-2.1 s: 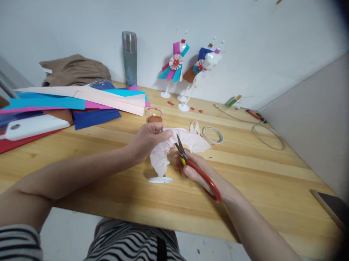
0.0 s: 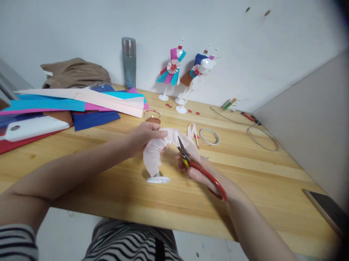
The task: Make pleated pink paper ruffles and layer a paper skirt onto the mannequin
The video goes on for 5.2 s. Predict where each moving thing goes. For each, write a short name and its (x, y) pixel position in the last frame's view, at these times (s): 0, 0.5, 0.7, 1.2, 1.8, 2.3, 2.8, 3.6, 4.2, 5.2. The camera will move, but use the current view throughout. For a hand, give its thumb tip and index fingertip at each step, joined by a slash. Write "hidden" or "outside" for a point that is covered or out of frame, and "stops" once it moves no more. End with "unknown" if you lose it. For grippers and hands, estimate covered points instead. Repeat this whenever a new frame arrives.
scissors with red and yellow handles: (195, 167) (202, 185) (212, 179) (212, 170) stops
pale pink pleated paper ruffle: (170, 138) (169, 143) (169, 142) (169, 141) (163, 143) (156, 152) (155, 151) (155, 152) (157, 147) (162, 137)
left hand: (174, 134)/(167, 139) (174, 140)/(165, 144) (173, 139)/(165, 143) (172, 138)/(164, 141) (160, 139)/(163, 140) (152, 152)/(152, 153) (151, 151)/(148, 155) (151, 153)/(151, 153) (149, 149)/(150, 150) (154, 137)/(154, 137)
right hand: (188, 170)/(176, 162) (191, 193)/(179, 169) (204, 177)/(193, 161) (208, 152)/(192, 145) (174, 151)/(179, 156) (167, 155)/(169, 160) (166, 151)/(167, 156) (164, 153)/(167, 158) (164, 148)/(163, 150) (168, 141)/(168, 145)

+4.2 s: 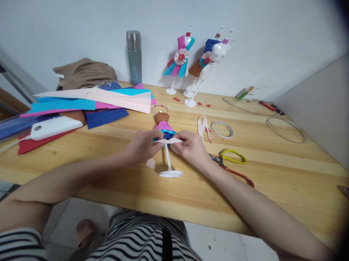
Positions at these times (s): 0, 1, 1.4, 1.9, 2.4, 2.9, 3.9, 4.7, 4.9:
pale pink pleated paper ruffle: (167, 141) (171, 131) stops
left hand: (159, 143)/(161, 145) (164, 131)/(164, 132) (164, 131)/(161, 132) (165, 128)/(164, 131) (164, 127)/(162, 132) (163, 128)/(161, 131) (162, 130)/(160, 130) (160, 128)/(160, 129) (159, 128)/(160, 128)
right hand: (174, 142)/(173, 145) (178, 136)/(178, 140) (179, 134)/(180, 137) (179, 139)/(185, 141) (178, 137)/(182, 141) (176, 136)/(179, 140) (180, 137)/(175, 134) (181, 135)/(174, 132) (179, 135)/(173, 133)

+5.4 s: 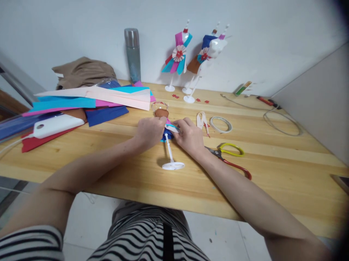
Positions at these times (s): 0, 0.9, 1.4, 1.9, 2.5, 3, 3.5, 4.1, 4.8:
pale pink pleated paper ruffle: (171, 128) (172, 130) (170, 128) (170, 129) (170, 129) (169, 128) (167, 127) (166, 128) (163, 128)
left hand: (160, 124)/(160, 125) (162, 128)/(159, 130) (164, 126)/(163, 126) (163, 128)/(162, 128) (162, 129)/(162, 130) (162, 130)/(163, 128) (159, 129)/(163, 127) (157, 130)/(162, 129) (154, 132)/(153, 133)
right hand: (172, 128)/(172, 125) (173, 132)/(172, 128) (173, 128)/(172, 130) (170, 129)/(169, 127) (170, 127)/(168, 126) (168, 126)/(167, 129) (165, 129)/(162, 126) (164, 128)/(162, 130) (163, 126)/(162, 129)

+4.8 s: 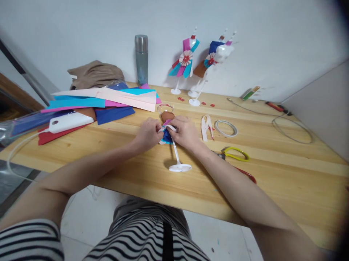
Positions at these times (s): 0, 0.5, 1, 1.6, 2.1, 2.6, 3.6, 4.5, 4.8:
pale pink pleated paper ruffle: (168, 128) (161, 131) (164, 130) (167, 129) (166, 129) (164, 126) (176, 146) (189, 140) (190, 140)
left hand: (159, 132)/(158, 133) (159, 132)/(158, 129) (159, 135)/(156, 134) (157, 140)/(158, 141) (155, 129)/(154, 132) (156, 135)/(153, 134) (160, 136)/(161, 135) (173, 156)/(167, 164) (179, 163)/(171, 171)

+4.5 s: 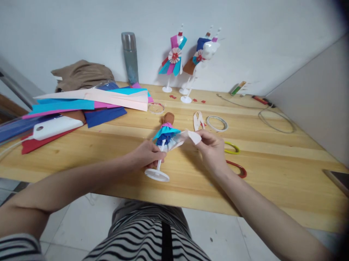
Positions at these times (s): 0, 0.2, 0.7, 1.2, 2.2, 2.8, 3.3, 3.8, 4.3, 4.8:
scissors with red and yellow handles: (229, 157) (229, 157) (229, 157) (229, 157) hidden (146, 155) (146, 154) (152, 155) (149, 155) (144, 156)
pale pink pleated paper ruffle: (181, 138) (182, 138) (179, 144) (157, 128) (145, 133) stops
small mannequin in brown top and layered pink and blue skirt: (165, 138) (165, 141) (164, 140) (156, 143) stops
left hand: (167, 155)/(161, 164) (173, 162)/(165, 170) (164, 157)/(155, 158) (156, 129)/(150, 134) (135, 139)/(137, 141) (135, 142)/(139, 144) (137, 145)/(140, 149) (133, 143)/(135, 146) (134, 142)/(136, 146) (136, 144)/(137, 147)
right hand: (189, 138)/(191, 140) (188, 139)/(191, 138) (182, 140)/(179, 142) (198, 141)/(194, 138) unknown

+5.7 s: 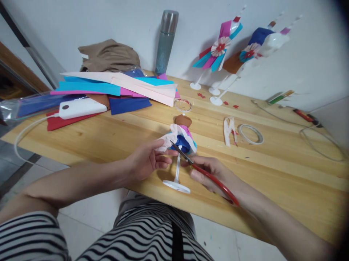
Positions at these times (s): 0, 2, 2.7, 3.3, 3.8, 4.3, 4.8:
scissors with red and yellow handles: (199, 169) (206, 179) (208, 175) (211, 169) (214, 171) (216, 172) hidden
left hand: (164, 142)/(171, 145) (174, 147)/(172, 148) (172, 142)/(172, 146) (173, 151)/(175, 150) (178, 147)/(175, 148) (177, 143)/(178, 147) (176, 142)/(176, 148)
right hand: (187, 172)/(188, 176) (187, 181)/(182, 165) (188, 174)/(198, 174) (199, 174)/(198, 175) (201, 176)/(199, 176) (197, 179)/(206, 175) unknown

